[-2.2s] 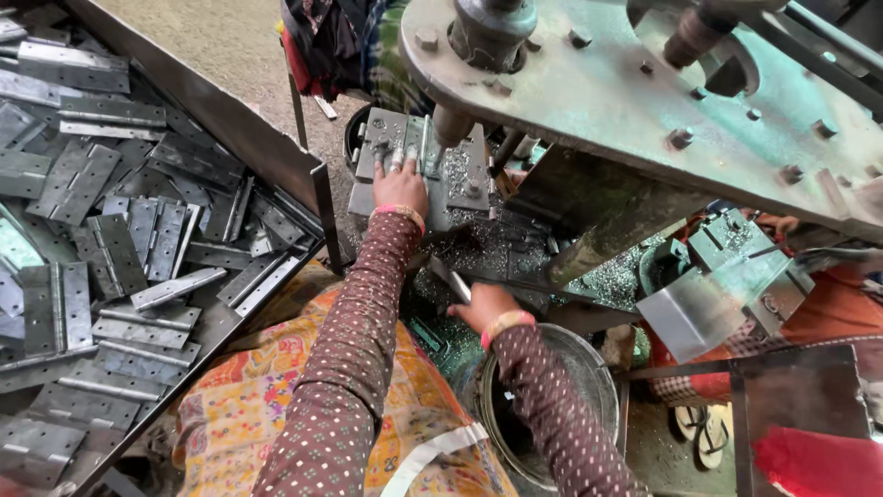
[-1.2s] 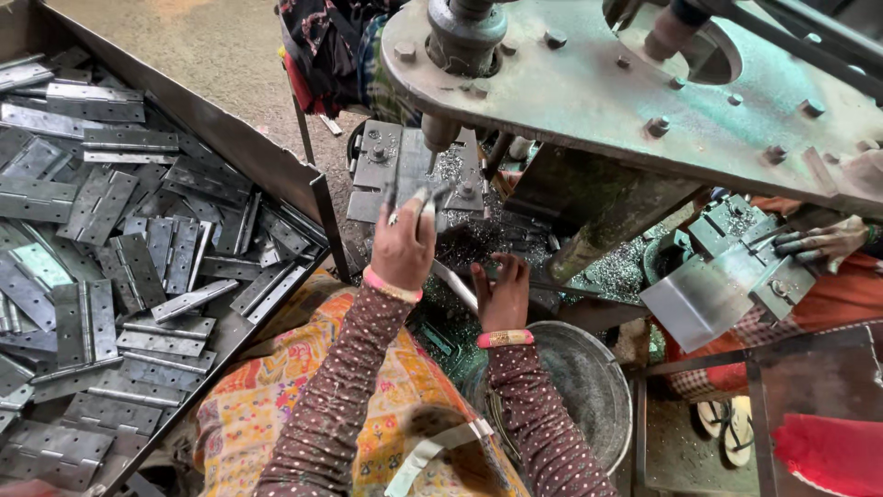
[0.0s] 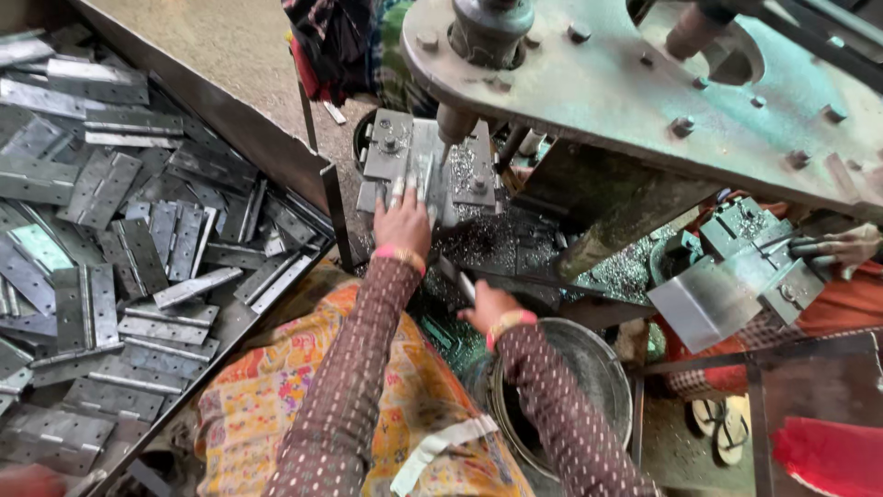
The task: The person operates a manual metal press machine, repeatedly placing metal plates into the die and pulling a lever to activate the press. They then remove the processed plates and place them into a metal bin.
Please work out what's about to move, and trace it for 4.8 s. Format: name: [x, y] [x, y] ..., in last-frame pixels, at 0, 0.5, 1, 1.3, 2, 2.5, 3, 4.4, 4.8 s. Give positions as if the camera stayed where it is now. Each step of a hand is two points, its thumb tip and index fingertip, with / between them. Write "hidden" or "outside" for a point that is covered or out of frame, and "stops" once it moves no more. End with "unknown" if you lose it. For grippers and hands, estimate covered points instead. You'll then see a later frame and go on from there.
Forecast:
metal press lever: [459, 280] [459, 292] [456, 293] [456, 306] [466, 302] [469, 294] [462, 288] stops
steel hinge: [425, 168] [423, 163] [419, 159] [427, 147] outside hidden hidden hidden hidden
steel hinge: [30, 260] [30, 260] [30, 260] [30, 260] [30, 260] [31, 271] [343, 186] [430, 148] [424, 164]
left hand: [423, 211]/[417, 204] [424, 206]/[419, 197] [424, 210]/[420, 205] [426, 188]/[423, 190] [37, 334]/outside [83, 348]/[53, 329] [318, 203]/[312, 178] [425, 213]/[420, 203] [426, 208]/[421, 202]
right hand: [461, 314]/[483, 297] [462, 326]/[483, 314] [457, 324]/[477, 316] [455, 334]/[475, 326] [471, 329]/[492, 325] [476, 324]/[500, 328] [463, 317]/[488, 310] stops

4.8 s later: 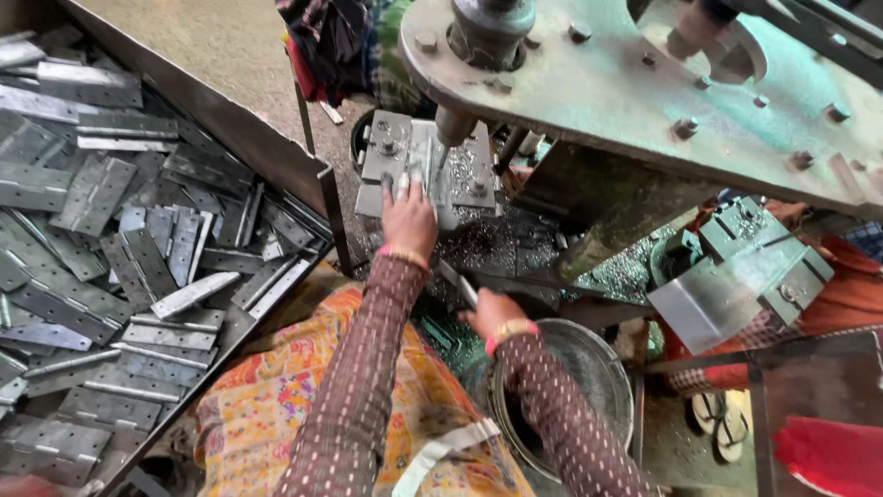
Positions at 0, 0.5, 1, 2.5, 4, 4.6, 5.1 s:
metal press lever: [461, 284] [460, 289] [460, 296] [457, 301] [455, 306] [464, 318] [464, 301]
left hand: [426, 208]/[421, 202] [424, 199]/[421, 202] [422, 188]/[418, 200] [421, 216]/[419, 210] [426, 212]/[422, 206] [437, 199]/[433, 202] [234, 294]/[227, 282]
right hand: [463, 317]/[484, 307] [462, 322]/[483, 311] [457, 325]/[483, 322] [457, 329]/[474, 319] [458, 331]/[471, 325] [463, 337]/[482, 333] [467, 329]/[488, 322]

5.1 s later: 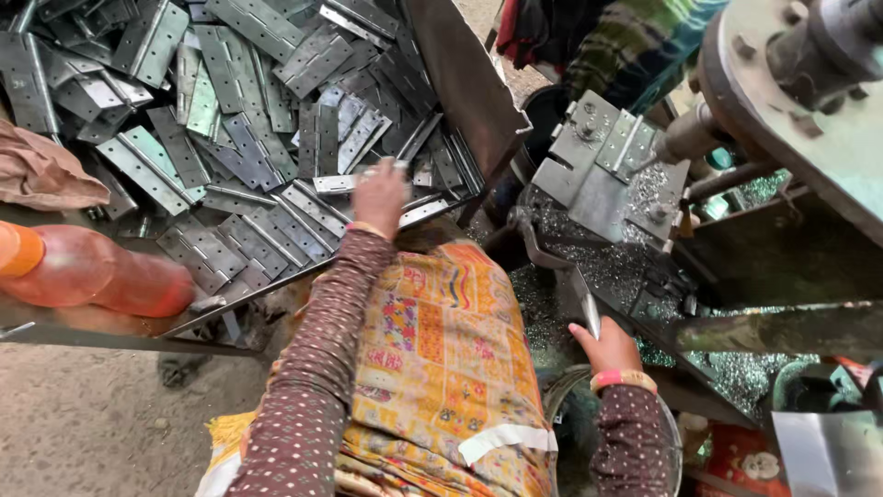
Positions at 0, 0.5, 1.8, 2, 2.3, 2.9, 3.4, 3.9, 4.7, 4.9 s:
metal press lever: [584, 301] [584, 298] [597, 288] [573, 307] [585, 290] [593, 284] [586, 296] [583, 291] [602, 281] [601, 287]
steel hinge: [345, 182] [354, 189] [626, 168] [632, 158] [622, 164] [630, 157] [624, 165] [632, 147] [620, 210] [630, 231]
left hand: [398, 186]/[398, 172] [353, 196]/[359, 186] [617, 215]/[598, 203] [603, 205]/[598, 199] [597, 217]/[592, 205] [601, 202]/[593, 197] [603, 204]/[594, 196] [606, 193]/[597, 193] [592, 244]/[602, 219] [616, 237]/[614, 232]
right hand: [574, 327]/[595, 332] [574, 323]/[596, 332] [575, 309]/[602, 317] [557, 327]/[575, 332] [570, 315]/[591, 321] [578, 313]/[600, 317] [570, 317]/[592, 324] [565, 319]/[587, 324] [612, 284]/[633, 288] [618, 286]/[637, 292]

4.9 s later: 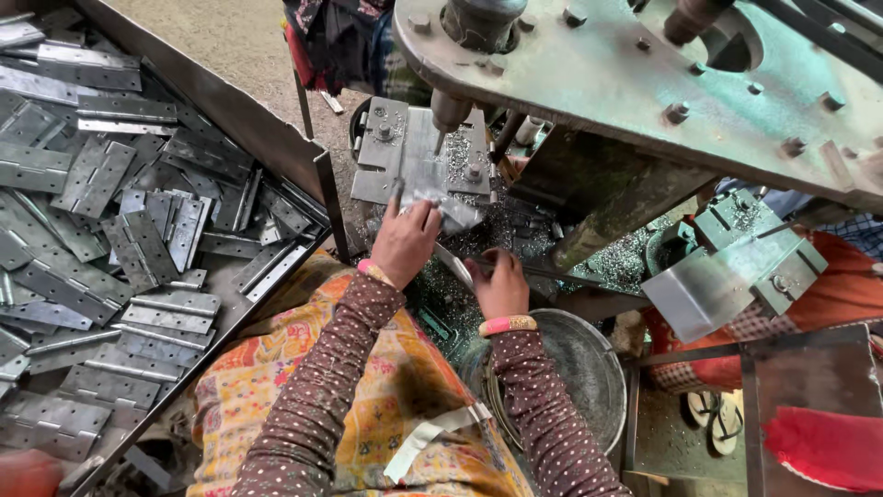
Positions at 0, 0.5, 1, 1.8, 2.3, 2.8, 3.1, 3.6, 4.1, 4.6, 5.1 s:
metal press lever: [454, 265] [456, 251] [469, 267] [469, 267] [455, 251] [458, 270] [454, 284] [452, 284] [458, 284] stops
steel hinge: [441, 210] [411, 177] [412, 180] [412, 180] [423, 173] [425, 163] [426, 152] [423, 139] [429, 126] hidden hidden
steel hinge: [239, 202] [239, 202] [239, 202] [239, 202] [239, 202] [239, 202] [239, 202] [239, 202] [239, 202] [239, 202] [226, 224]
left hand: [439, 219]/[435, 215] [413, 214]/[405, 191] [369, 280]/[359, 253] [403, 248]/[380, 216] [427, 217]/[421, 205] [421, 204]/[417, 191] [422, 194]/[415, 191] [425, 184]/[422, 181] [430, 168]/[426, 175] [303, 210]/[278, 201] [231, 225]/[232, 208]
right hand: [469, 257]/[488, 253] [459, 275]/[467, 257] [429, 473]/[419, 448] [418, 363]/[421, 336] [455, 275]/[479, 264] [464, 302]/[482, 294] [456, 314]/[473, 304] [456, 309]/[474, 303] [464, 308]/[484, 301] stops

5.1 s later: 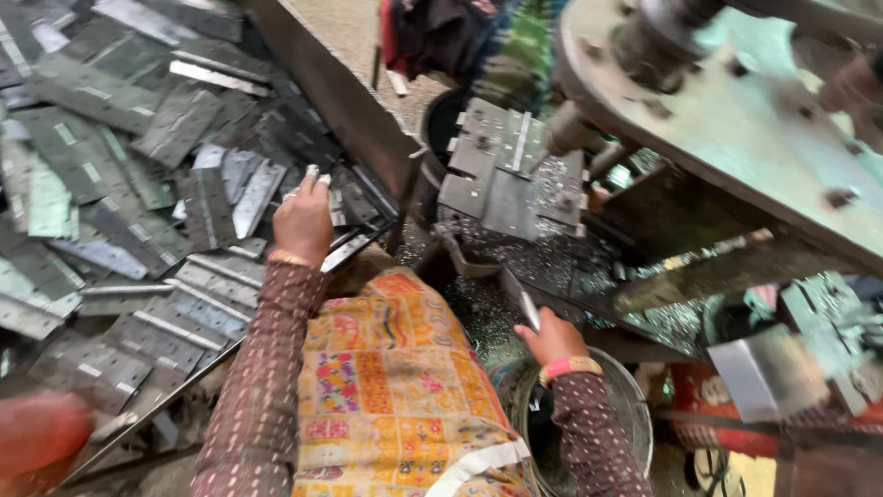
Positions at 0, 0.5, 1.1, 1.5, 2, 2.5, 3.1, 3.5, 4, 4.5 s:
metal press lever: [523, 300] [526, 290] [513, 306] [520, 287] [525, 280] [518, 292] [519, 281] [516, 301] [511, 300] [539, 293]
steel hinge: [317, 196] [509, 188] [522, 164] [524, 161] [522, 160] [522, 159] [521, 158] [523, 159] [521, 140] [532, 244]
left hand: [321, 198]/[325, 181] [522, 230]/[507, 188] [511, 214]/[505, 206] [508, 221]/[504, 209] [509, 223]/[503, 205] [510, 209]/[505, 194] [513, 202]/[509, 194] [513, 201]/[507, 200] [508, 186]/[500, 194] [523, 254]/[522, 243]
right hand: [519, 328]/[542, 326] [519, 321]/[542, 317] [510, 331]/[527, 334] [515, 321]/[534, 317] [519, 309]/[541, 306] [513, 317]/[530, 317] [516, 319]/[535, 315] [512, 330]/[530, 328] [502, 328]/[520, 332] [560, 277]/[578, 275]

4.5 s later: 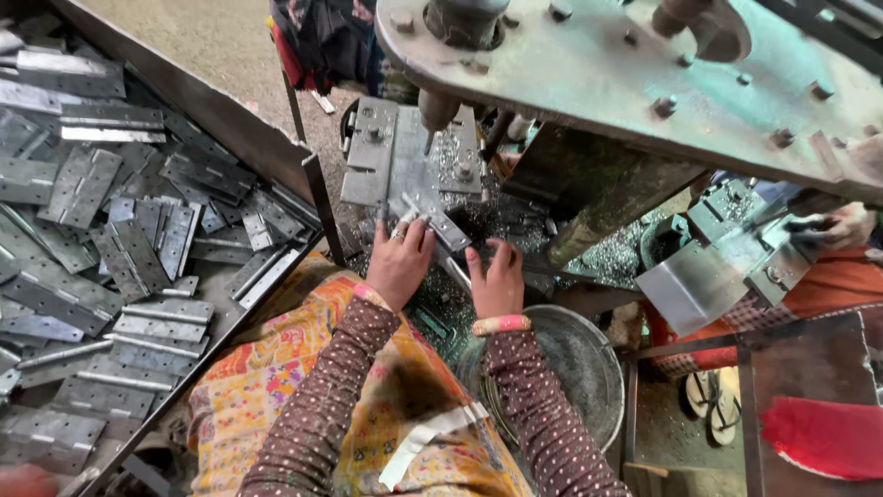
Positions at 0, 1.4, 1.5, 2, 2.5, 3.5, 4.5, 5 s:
metal press lever: [454, 271] [449, 261] [452, 271] [453, 272] [454, 274] [462, 297] [463, 283] [459, 274]
steel hinge: [436, 225] [413, 161] [415, 154] [417, 152] [418, 141] hidden hidden hidden
steel hinge: [131, 258] [131, 258] [131, 258] [131, 258] [131, 258] [131, 258] [160, 218] [401, 190]
left hand: [427, 237]/[423, 227] [413, 197]/[406, 192] [416, 189]/[408, 182] [418, 191]/[414, 184] [421, 184]/[415, 188] [302, 219]/[291, 214] [179, 240]/[140, 236] [386, 219]/[386, 190]
right hand: [471, 249]/[493, 244] [449, 289]/[473, 279] [450, 300]/[473, 294] [452, 301]/[476, 294] [453, 303]/[478, 297] [458, 323]/[478, 317] [460, 307]/[483, 303] [458, 299]/[481, 298]

